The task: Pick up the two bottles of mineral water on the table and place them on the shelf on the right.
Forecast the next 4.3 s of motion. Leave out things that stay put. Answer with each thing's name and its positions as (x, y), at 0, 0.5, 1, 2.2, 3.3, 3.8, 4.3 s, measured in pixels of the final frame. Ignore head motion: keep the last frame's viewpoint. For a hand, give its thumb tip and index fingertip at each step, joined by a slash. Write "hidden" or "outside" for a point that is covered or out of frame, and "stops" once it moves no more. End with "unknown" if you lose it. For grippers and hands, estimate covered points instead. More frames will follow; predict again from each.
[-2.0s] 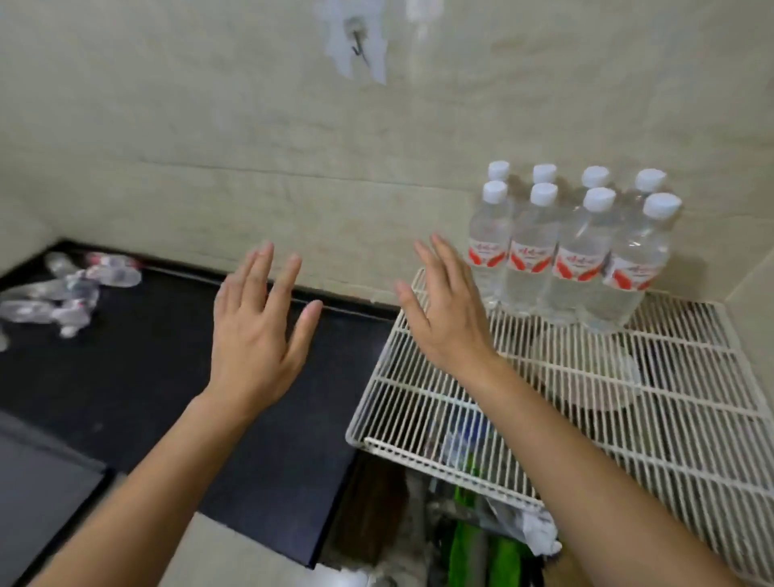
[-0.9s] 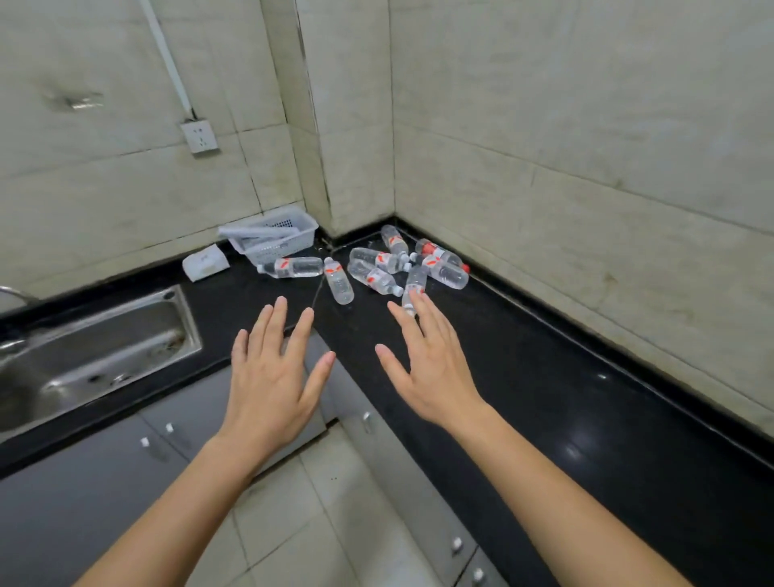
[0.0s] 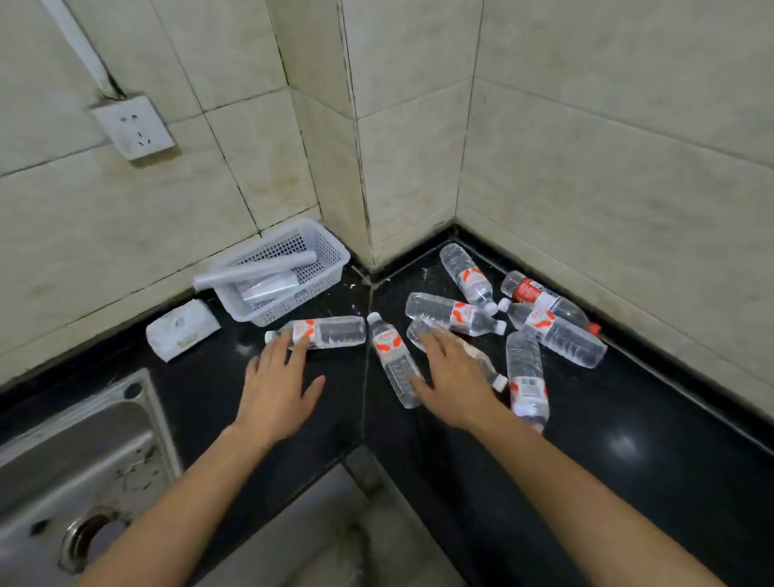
clear water bottle with white cap: (321, 333) (322, 328) (320, 384) (375, 276) hidden hidden hidden
clear water bottle with white cap: (394, 359) (387, 340) (384, 341) (477, 304) hidden hidden hidden
left hand: (320, 380)/(300, 339) (311, 348)/(318, 309) (293, 393)/(328, 374) (388, 277)/(379, 268) unknown
right hand: (411, 370)/(423, 327) (393, 374)/(394, 342) (391, 382)/(391, 333) (460, 291)/(500, 274) unknown

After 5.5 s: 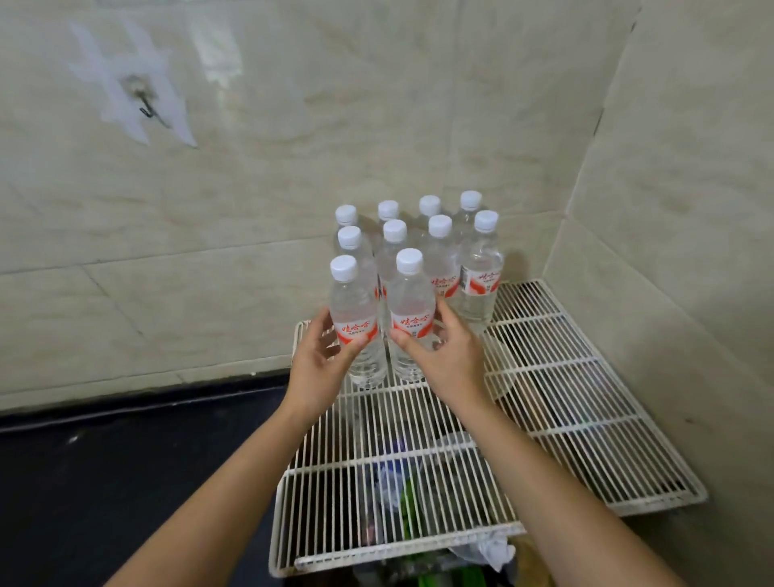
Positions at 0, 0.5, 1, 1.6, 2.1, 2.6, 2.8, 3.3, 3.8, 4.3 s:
left hand: (370, 339)/(348, 304) (372, 376)/(362, 348) (338, 357)/(310, 327) outside unknown
right hand: (389, 331)/(426, 288) (401, 373)/(418, 342) (405, 349)/(441, 302) outside outside outside outside outside outside outside

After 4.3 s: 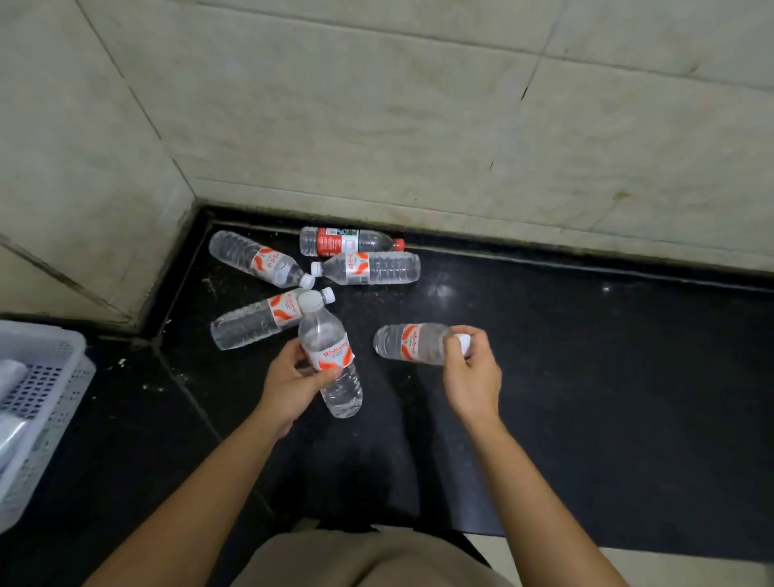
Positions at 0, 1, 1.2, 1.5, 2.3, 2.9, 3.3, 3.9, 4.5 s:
clear water bottle with white cap: (329, 353) (366, 382) (371, 377) (373, 353) (694, 423) outside outside outside outside
clear water bottle with white cap: (420, 344) (447, 370) (453, 370) (495, 346) outside outside outside outside outside
left hand: (341, 372)/(324, 343) (374, 408)/(344, 348) (390, 388)/(371, 350) (383, 320)/(359, 311) (755, 384)/(720, 342) outside outside outside outside
right hand: (453, 339)/(450, 332) (441, 390)/(463, 355) (445, 384)/(459, 349) (524, 320)/(510, 310) outside outside outside outside outside

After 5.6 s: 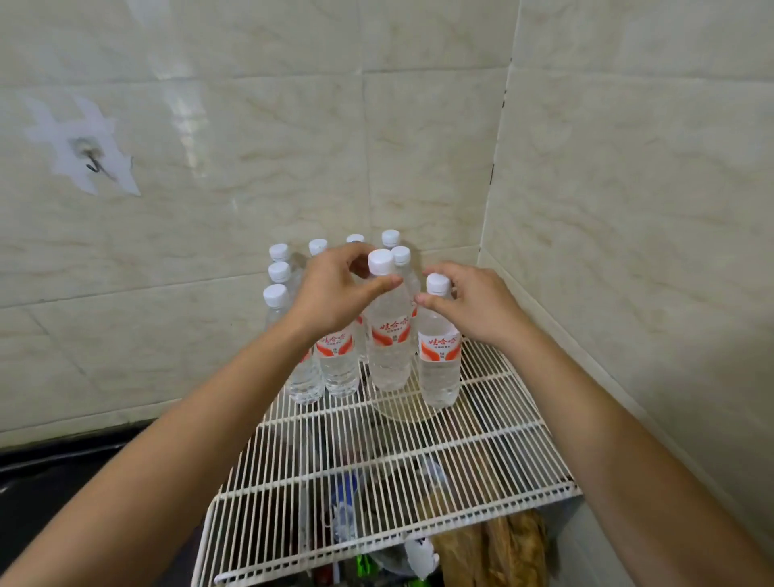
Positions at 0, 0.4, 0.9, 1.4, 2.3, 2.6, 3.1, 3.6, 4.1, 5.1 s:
clear water bottle with white cap: (388, 323) (374, 318) (373, 331) stops
clear water bottle with white cap: (439, 343) (413, 322) (412, 326) stops
left hand: (398, 278)/(385, 263) (382, 280)/(367, 264) (379, 291)/(360, 257) (322, 291)/(303, 257) unknown
right hand: (415, 297)/(421, 272) (396, 282)/(402, 261) (392, 290)/(403, 250) (374, 261)/(387, 212) outside unknown

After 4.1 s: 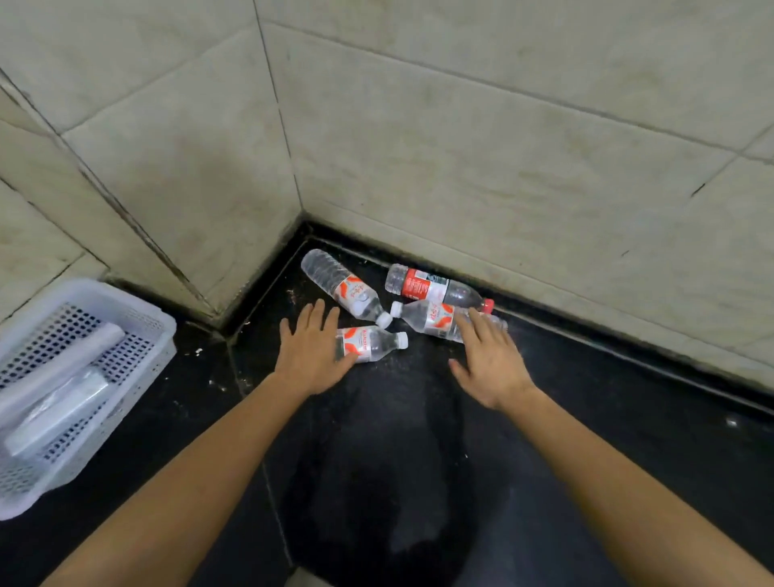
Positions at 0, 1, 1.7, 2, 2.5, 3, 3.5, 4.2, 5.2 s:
clear water bottle with white cap: (354, 344) (375, 413) (384, 438) (361, 436) (353, 431) (523, 475) hidden hidden hidden
clear water bottle with white cap: (445, 322) (446, 365) (442, 418) (450, 443) (466, 460) (644, 586) hidden hidden hidden
left hand: (355, 347)/(333, 303) (379, 385)/(363, 397) (385, 422)/(356, 406) (341, 415)/(314, 402) (378, 425)/(343, 414) (552, 507)/(526, 445) unknown
right hand: (452, 359)/(461, 313) (444, 392)/(473, 374) (429, 412)/(460, 391) (436, 440)/(465, 419) (449, 451)/(482, 444) (618, 579)/(693, 564) unknown

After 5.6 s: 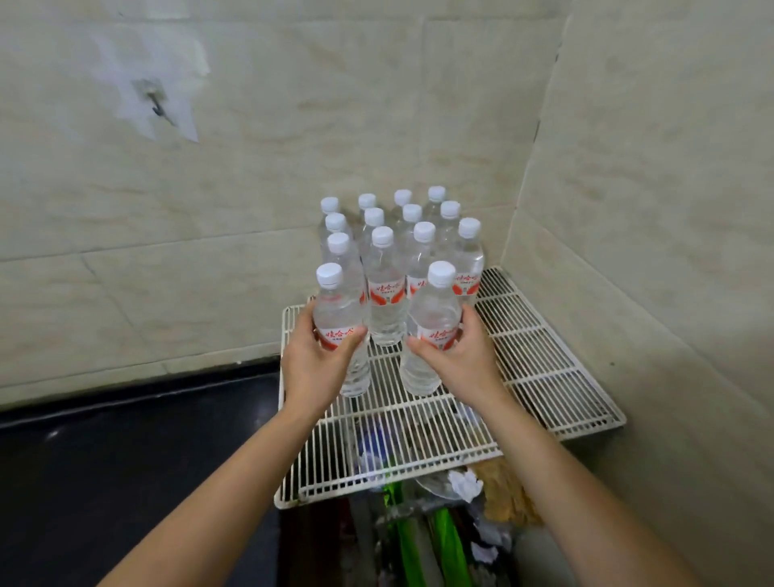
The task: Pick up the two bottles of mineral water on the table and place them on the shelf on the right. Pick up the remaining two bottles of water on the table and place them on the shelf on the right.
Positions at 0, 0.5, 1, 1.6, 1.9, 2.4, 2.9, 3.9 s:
clear water bottle with white cap: (341, 330) (344, 330) (353, 316) (355, 318) (355, 318) hidden hidden hidden
clear water bottle with white cap: (431, 329) (414, 330) (396, 311) (396, 310) (396, 310) hidden hidden hidden
left hand: (365, 327)/(332, 303) (358, 383)/(348, 349) (371, 362)/(353, 339) (269, 348)/(229, 310) (130, 481)/(60, 450) unknown
right hand: (405, 342)/(437, 303) (410, 393)/(416, 355) (392, 365)/(403, 335) (366, 326)/(400, 268) (225, 433)/(235, 358) outside outside outside

